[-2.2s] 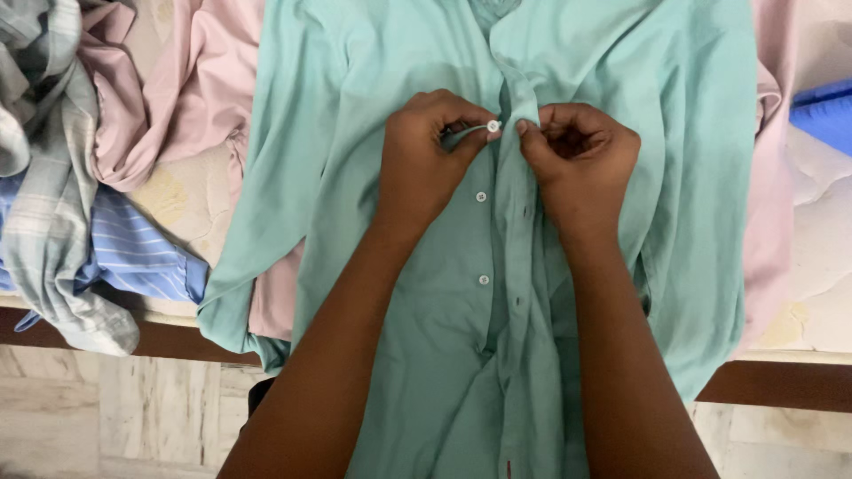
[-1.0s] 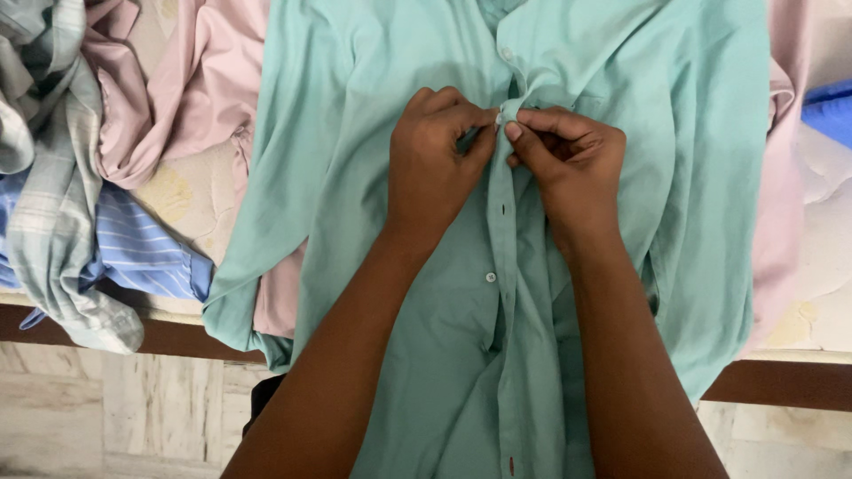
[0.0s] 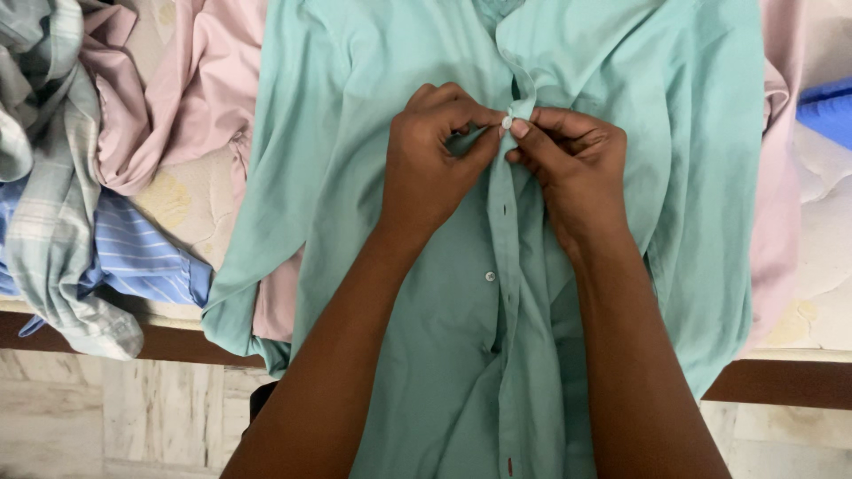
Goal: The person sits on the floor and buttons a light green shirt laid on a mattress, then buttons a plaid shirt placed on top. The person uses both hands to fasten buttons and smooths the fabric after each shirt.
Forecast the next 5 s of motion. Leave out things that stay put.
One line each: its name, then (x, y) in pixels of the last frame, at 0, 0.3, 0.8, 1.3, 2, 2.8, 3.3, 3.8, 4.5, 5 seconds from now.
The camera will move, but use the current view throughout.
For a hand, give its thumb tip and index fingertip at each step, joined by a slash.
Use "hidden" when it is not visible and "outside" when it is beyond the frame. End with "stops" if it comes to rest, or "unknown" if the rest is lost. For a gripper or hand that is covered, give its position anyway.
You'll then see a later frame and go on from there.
light green button-up shirt: (499, 200) (498, 199) (501, 197) (499, 201) (498, 197) (496, 194) (485, 192) (487, 183) (480, 114) (494, 163)
left hand: (497, 126)/(496, 121) (500, 118)/(493, 115) (503, 111)/(496, 110) (500, 115)/(506, 102) (496, 112)/(495, 114) (506, 103)/(503, 98) (392, 45)/(376, 13) outside (474, 129)/(466, 122) (508, 201)/(504, 193)
right hand: (516, 123)/(510, 114) (514, 121)/(508, 113) (511, 116)/(508, 103) (507, 113)/(514, 107) (513, 117)/(517, 104) (516, 114)/(519, 112) (580, 67)/(580, 69) outside (491, 135)/(490, 116) (512, 147)/(516, 148)

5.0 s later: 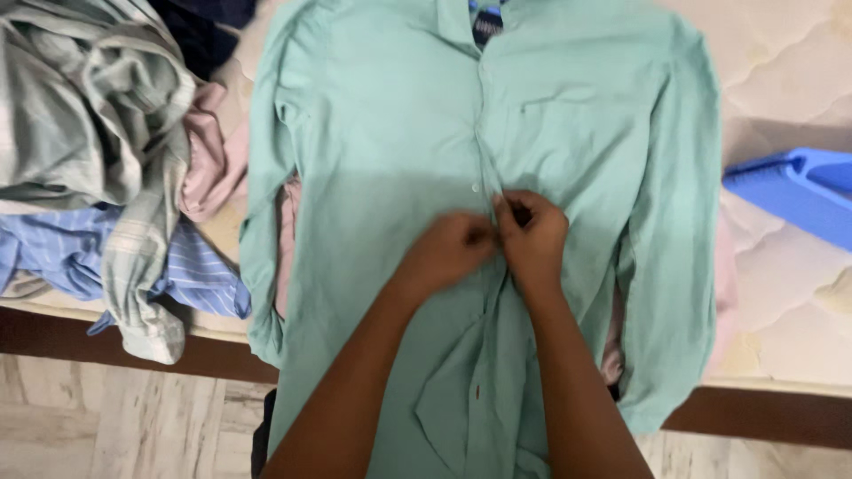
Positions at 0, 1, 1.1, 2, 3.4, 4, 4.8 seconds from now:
light green button-up shirt: (482, 213) (465, 213) (464, 212) (466, 206) (464, 213) (465, 208) (465, 204)
left hand: (495, 243)/(491, 237) (456, 167)/(447, 159) (461, 167)/(453, 158) (462, 177)/(465, 160) (465, 172)/(467, 156) (467, 176)/(471, 169) (465, 172)/(475, 166)
right hand: (498, 200)/(501, 201) (472, 179)/(474, 181) (471, 180)/(476, 178) (477, 176)/(477, 172) (476, 179)/(480, 172) (479, 181)/(484, 175) (482, 182)/(485, 179)

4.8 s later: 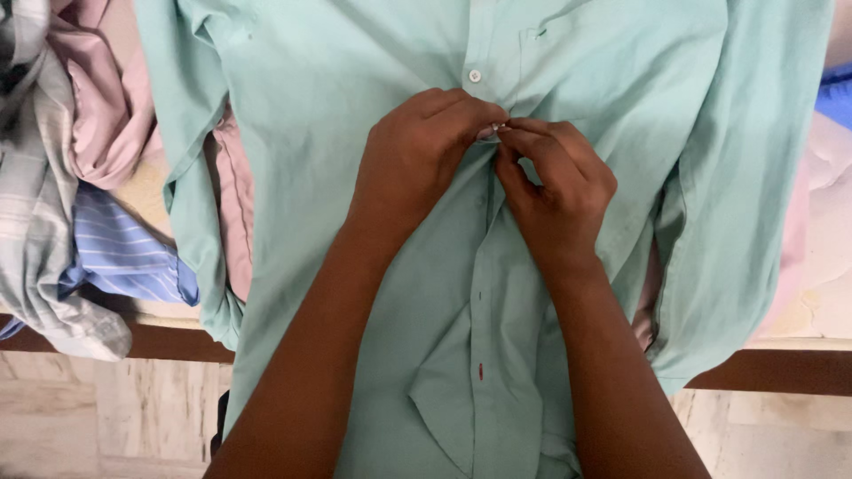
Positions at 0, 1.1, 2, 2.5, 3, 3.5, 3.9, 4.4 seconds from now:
light green button-up shirt: (482, 173) (469, 133) (500, 146) (510, 169) (502, 250) (475, 169) (493, 59) (497, 147)
left hand: (481, 124)/(495, 115) outside (477, 329)/(478, 303) (383, 372)/(385, 321) (274, 411)/(283, 401) (383, 337)/(376, 329) (573, 97)/(549, 89) (516, 301)/(504, 255)
right hand: (504, 137)/(508, 134) outside (551, 309)/(584, 310) (528, 327)/(537, 312) (602, 346)/(614, 351) (529, 299)/(548, 294) (579, 234)/(640, 203) (535, 398)/(531, 372)

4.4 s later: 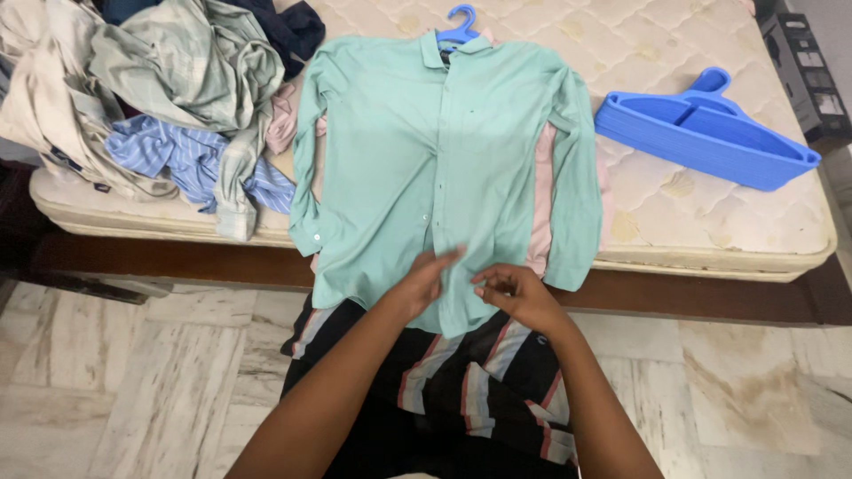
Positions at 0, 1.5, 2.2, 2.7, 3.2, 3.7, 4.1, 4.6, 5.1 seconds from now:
light green button-up shirt: (442, 176) (430, 181) (430, 188) stops
left hand: (461, 249)/(457, 254) (422, 196)/(422, 196) (428, 214)/(425, 196) (429, 200)/(423, 198) (430, 194)/(426, 190) (430, 193)/(429, 190) (430, 194)/(429, 192) (424, 192)/(432, 167) (440, 185)/(439, 186)
right hand: (477, 293)/(474, 285) (447, 196)/(446, 200) (438, 198)/(442, 199) (439, 196)/(445, 194) (443, 189)/(443, 188) (439, 193)/(440, 192) (435, 193)/(436, 191) (439, 197)/(445, 192) (447, 191)/(450, 188)

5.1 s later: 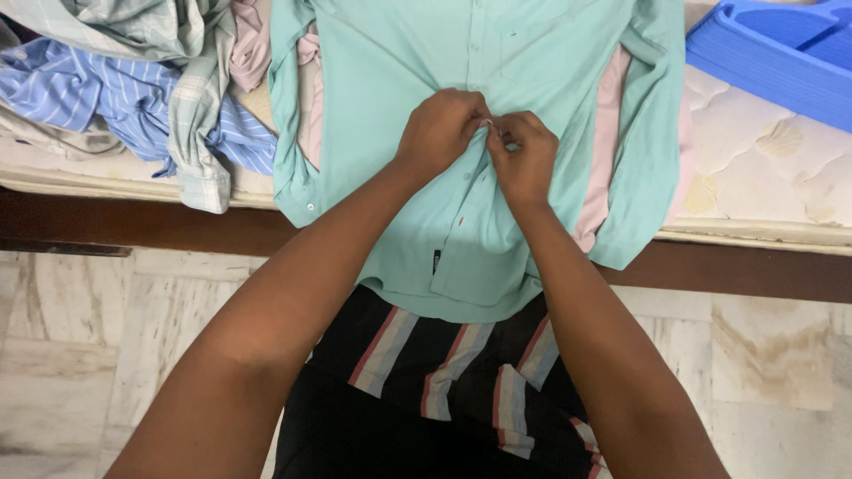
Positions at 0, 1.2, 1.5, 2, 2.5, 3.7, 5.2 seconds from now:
left hand: (481, 120)/(479, 120) (474, 131)/(474, 127) (464, 186)/(467, 169) (467, 183)/(461, 173) (478, 174)/(466, 170) (484, 182)/(486, 177) (487, 173)/(501, 160)
right hand: (489, 127)/(494, 123) (493, 153)/(501, 133) (493, 186)/(515, 180) (495, 193)/(502, 188) (507, 195)/(503, 187) (495, 180)/(494, 174) (509, 184)/(512, 177)

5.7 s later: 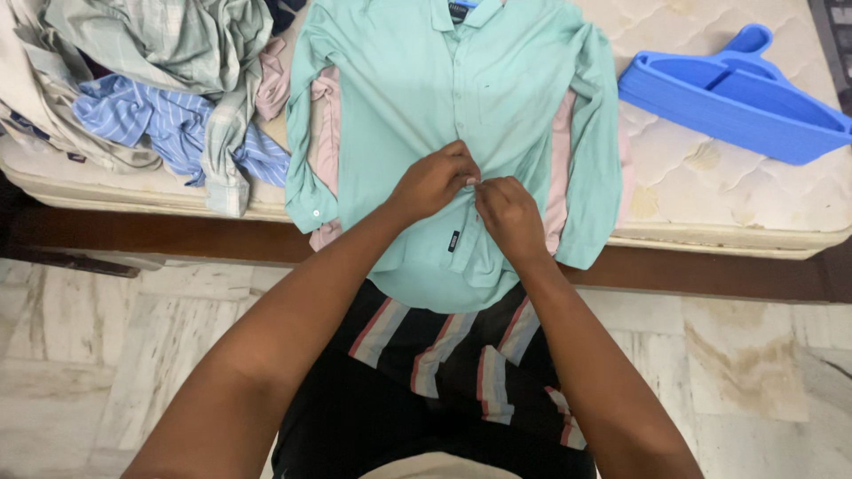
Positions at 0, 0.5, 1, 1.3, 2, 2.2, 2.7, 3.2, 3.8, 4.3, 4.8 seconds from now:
left hand: (472, 179)/(473, 182) (472, 214)/(459, 196) (458, 190)/(459, 177) (449, 181)/(450, 173) (302, 231)/(320, 204) (329, 285)/(337, 278) (413, 269)/(414, 260) (448, 257)/(447, 252) (346, 168)/(323, 159) (329, 178)/(329, 175) (308, 159)/(285, 151)
right hand: (478, 199)/(480, 189) (485, 179)/(486, 175) (471, 200)/(479, 181) (493, 207)/(486, 180) (595, 235)/(596, 209) (525, 317)/(518, 291) (473, 272)/(468, 260) (515, 216)/(535, 207) (586, 191)/(615, 174) (626, 163)/(638, 146) (508, 207)/(545, 165)

